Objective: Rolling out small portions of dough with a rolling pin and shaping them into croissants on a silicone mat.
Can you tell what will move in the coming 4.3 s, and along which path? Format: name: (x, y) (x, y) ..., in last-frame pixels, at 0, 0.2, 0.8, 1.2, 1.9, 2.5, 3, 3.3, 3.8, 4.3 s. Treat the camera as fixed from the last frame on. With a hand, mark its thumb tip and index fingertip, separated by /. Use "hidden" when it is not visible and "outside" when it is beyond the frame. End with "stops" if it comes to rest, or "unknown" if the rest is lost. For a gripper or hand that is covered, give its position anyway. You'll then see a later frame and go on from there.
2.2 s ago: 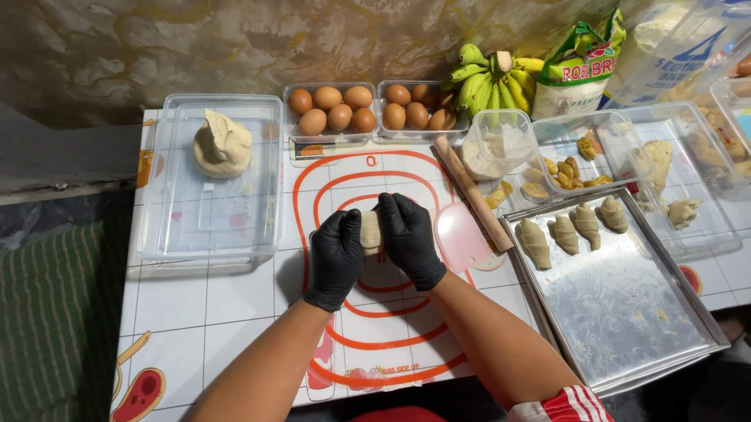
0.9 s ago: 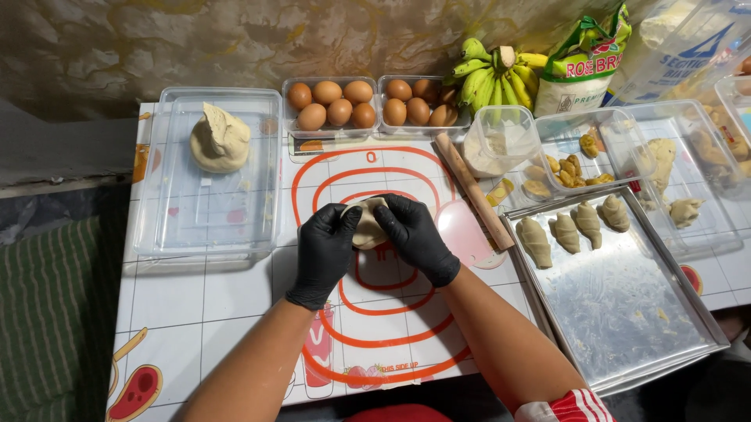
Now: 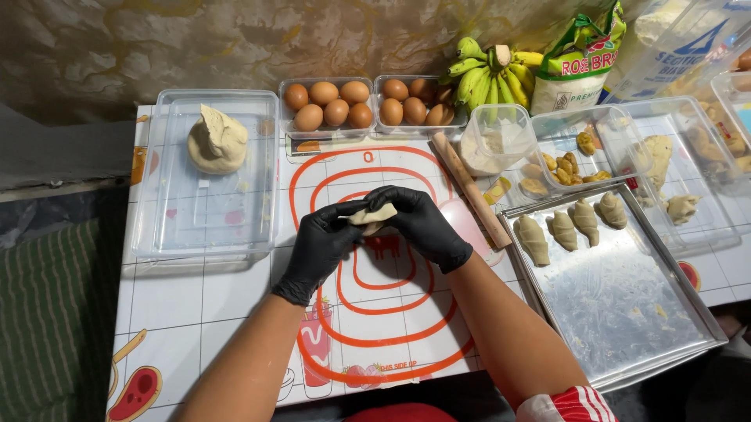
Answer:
left hand: (364, 229)/(365, 204) (356, 225)/(360, 205) (366, 219)/(361, 196) (366, 219)/(367, 213) (360, 223)/(362, 204) (357, 223)/(353, 208) (385, 216)/(385, 195) (361, 215)/(354, 197) (370, 219)/(367, 203) (376, 222)/(379, 220)
right hand: (373, 215)/(370, 210) (377, 218)/(368, 213) (365, 220)/(361, 206) (364, 222)/(359, 202) (369, 219)/(365, 209) (379, 229)/(362, 199) (365, 220)/(362, 194) (378, 204)/(373, 189) (375, 203)/(370, 192) (381, 197)/(359, 185)

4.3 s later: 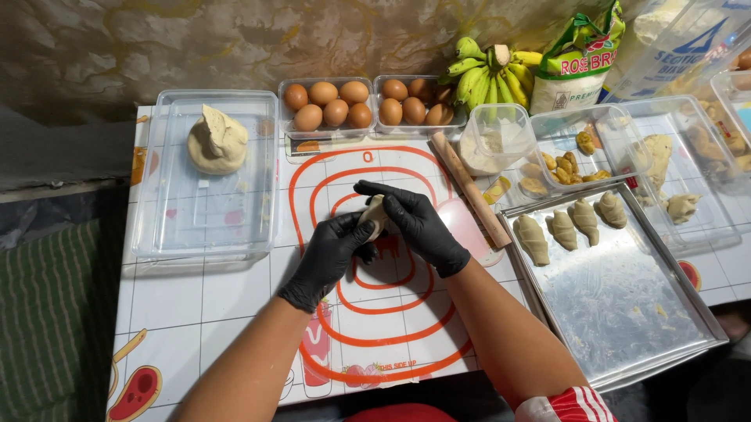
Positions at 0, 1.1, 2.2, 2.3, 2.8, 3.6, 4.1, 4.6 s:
left hand: (376, 221)/(379, 219) (373, 222)/(375, 241) (386, 233)/(386, 230) (391, 237)/(385, 229) (357, 215)/(364, 218) (372, 220)/(365, 218) (373, 224)/(369, 222) (374, 229)/(373, 227)
right hand: (381, 196)/(359, 184) (367, 200)/(358, 196) (380, 193)/(370, 185) (380, 192)/(370, 188) (365, 210)/(358, 193) (367, 208)/(363, 207) (367, 213)/(367, 215) (367, 214)/(368, 212)

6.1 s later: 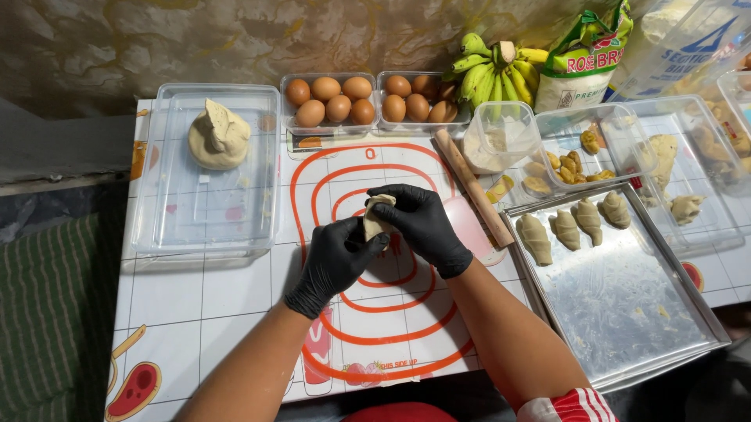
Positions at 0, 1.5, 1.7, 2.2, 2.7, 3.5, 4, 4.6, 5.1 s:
left hand: (389, 236)/(378, 236) (379, 230)/(379, 230) (380, 228)/(381, 228) (386, 233)/(384, 228) (386, 235)/(383, 227) (393, 241)/(386, 225) (388, 232)/(392, 226) (368, 220)/(381, 225) (356, 216)/(365, 222)
right hand: (371, 207)/(370, 192) (374, 194)/(374, 189) (376, 194)/(370, 189) (365, 203)/(361, 204) (373, 188)/(359, 199) (375, 197)/(370, 188) (375, 200)/(371, 182) (379, 194)/(370, 180) (362, 207)/(353, 204)

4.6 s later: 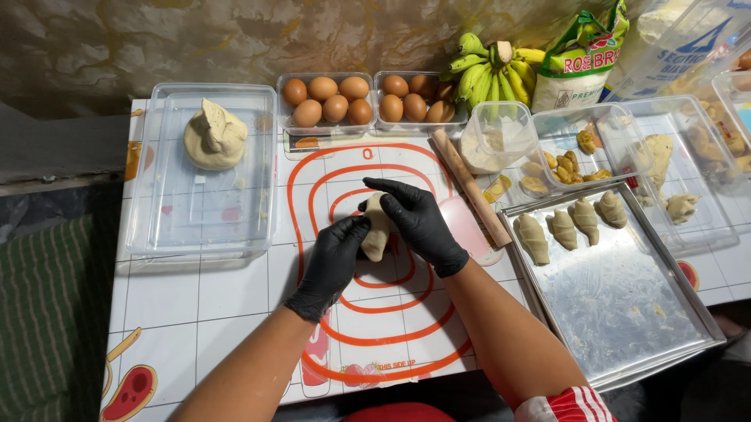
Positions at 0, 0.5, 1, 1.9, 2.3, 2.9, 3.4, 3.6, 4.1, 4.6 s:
small dough portion: (375, 227) (367, 220) (377, 220) (383, 248) stops
left hand: (366, 221)/(379, 225) (354, 216)/(363, 222) (387, 232)/(382, 229) (345, 231)/(354, 234) (353, 224)/(357, 215) (364, 237)/(368, 219) (385, 252)/(379, 218) (388, 260)/(380, 219) stops
right hand: (377, 194)/(368, 180) (360, 207)/(352, 204) (375, 194)/(372, 192) (367, 227)/(365, 218) (378, 224)/(378, 213) (390, 231)/(390, 217) (396, 243)/(385, 236) (467, 146)/(466, 136) (509, 133)/(507, 134) (488, 142)/(487, 138)

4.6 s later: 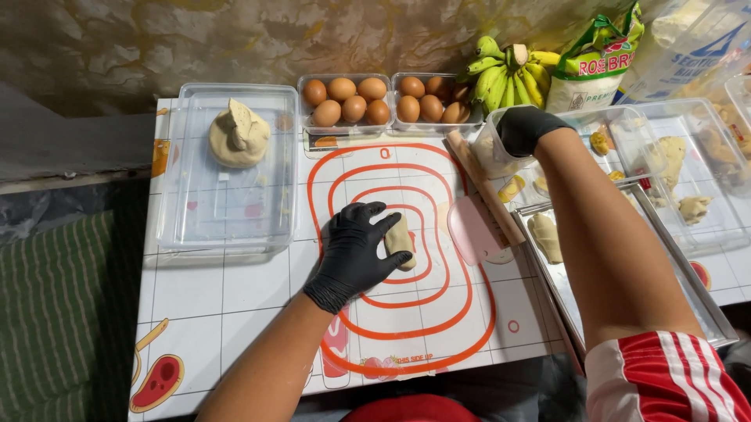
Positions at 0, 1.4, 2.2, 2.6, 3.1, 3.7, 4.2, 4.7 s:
wooden rolling pin: (486, 188) (486, 188) (486, 188) (486, 188) (486, 188) (486, 189) (427, 214) (404, 237)
left hand: (409, 257)/(397, 216) (363, 221)/(376, 199) (360, 216)/(371, 193) (360, 217)/(371, 194) (362, 219)/(373, 197) (408, 255)/(401, 218) (387, 223)/(388, 196) (378, 225)/(370, 234)
right hand: (502, 143)/(501, 139) (417, 193)/(407, 181) (366, 280)/(361, 222) (369, 272)/(380, 204) (375, 321)/(381, 243) (500, 209)/(508, 187) (467, 242)/(465, 217) (396, 194)/(414, 207)

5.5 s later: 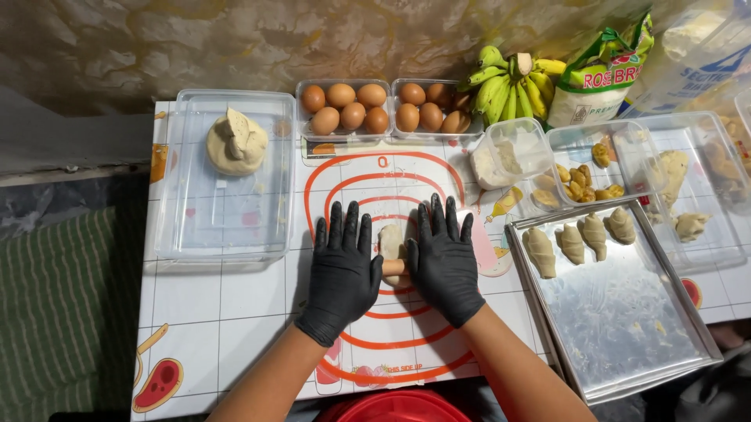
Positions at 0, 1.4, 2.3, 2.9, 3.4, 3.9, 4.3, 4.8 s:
wooden rolling pin: (394, 267) (396, 296) (394, 238) (393, 248) (391, 235) (388, 208) (387, 199) (385, 195)
left hand: (381, 260)/(368, 218) (350, 315)/(376, 287) (385, 219)/(363, 180) (387, 243)/(367, 194) (386, 213)/(360, 172) (366, 173)/(357, 133) (360, 159)/(367, 127) (355, 151)/(360, 128)
right hand: (409, 241)/(420, 208) (435, 301)/(419, 284) (401, 207)/(411, 173) (406, 229)/(414, 191) (400, 205)/(405, 170) (395, 166)/(402, 161) (392, 155)/(399, 154) (399, 180)/(411, 184)

